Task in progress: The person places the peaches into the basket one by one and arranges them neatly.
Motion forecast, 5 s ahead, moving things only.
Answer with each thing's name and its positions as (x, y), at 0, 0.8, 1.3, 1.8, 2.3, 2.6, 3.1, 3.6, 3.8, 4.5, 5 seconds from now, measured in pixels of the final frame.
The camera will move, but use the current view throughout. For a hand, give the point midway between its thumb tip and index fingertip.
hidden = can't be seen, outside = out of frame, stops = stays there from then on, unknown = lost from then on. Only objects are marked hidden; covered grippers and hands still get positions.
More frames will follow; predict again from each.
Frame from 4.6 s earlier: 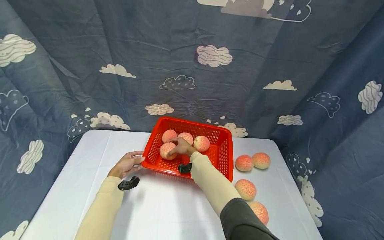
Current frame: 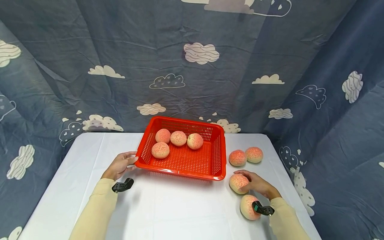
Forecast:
pink and yellow peach: (239, 183) (240, 178) (240, 166) (232, 153) (210, 144) (199, 140) (184, 142) (178, 148) (178, 150) (177, 152) (178, 154)
right hand: (241, 180) (243, 174) (244, 162) (235, 149) (214, 141) (202, 137) (187, 138) (182, 145) (181, 147) (183, 148) (189, 147)

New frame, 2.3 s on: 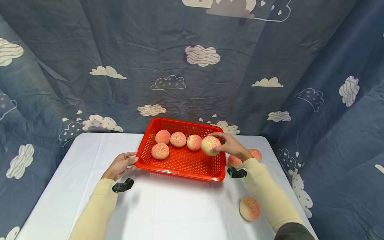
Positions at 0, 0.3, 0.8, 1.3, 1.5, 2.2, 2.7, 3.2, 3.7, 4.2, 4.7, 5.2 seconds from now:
pink and yellow peach: (211, 145) (200, 141) (184, 142) (179, 149) (178, 150) (177, 153) stops
right hand: (214, 142) (202, 138) (187, 139) (182, 146) (181, 148) (183, 149) (189, 148) (200, 150) (215, 153) (233, 161) (245, 180) (250, 198)

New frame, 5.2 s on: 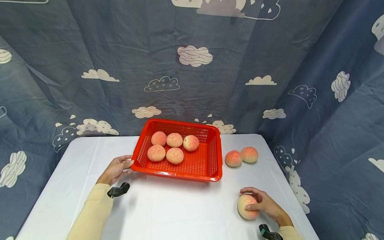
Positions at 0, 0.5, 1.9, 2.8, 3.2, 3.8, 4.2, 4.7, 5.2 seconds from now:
pink and yellow peach: (248, 207) (248, 207) (238, 168) (214, 150) (201, 151) (193, 156) stops
right hand: (248, 197) (248, 200) (242, 161) (217, 145) (204, 146) (195, 153) (194, 154) (194, 156) (199, 149)

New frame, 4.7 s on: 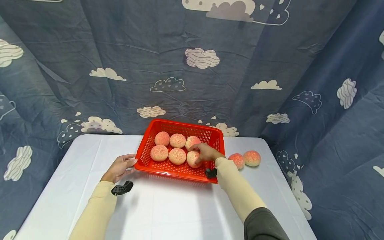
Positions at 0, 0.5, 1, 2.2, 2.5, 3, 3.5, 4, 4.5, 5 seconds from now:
pink and yellow peach: (252, 159) (252, 159) (252, 159) (252, 158) (252, 158) (254, 158) (255, 155) (245, 150) (224, 148) (201, 151)
right hand: (197, 157) (202, 150) (218, 141) (256, 151) (256, 153) (258, 153) (259, 149) (249, 144) (228, 143) (204, 147)

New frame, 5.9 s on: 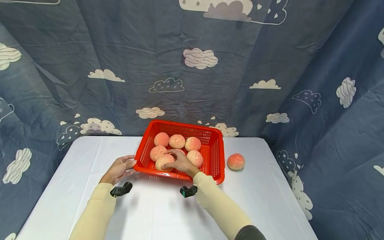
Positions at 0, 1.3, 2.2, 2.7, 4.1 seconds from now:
pink and yellow peach: (236, 162) (236, 162) (236, 162) (235, 161) (235, 152)
right hand: (168, 160) (191, 154) (234, 145) (239, 155) (239, 147)

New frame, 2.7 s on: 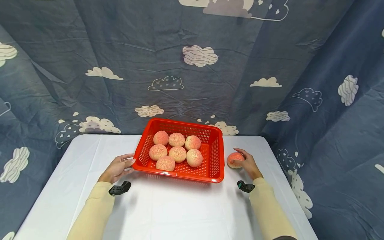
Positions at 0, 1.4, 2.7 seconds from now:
pink and yellow peach: (235, 160) (235, 151) (186, 165)
right hand: (238, 154) (239, 146) (188, 162)

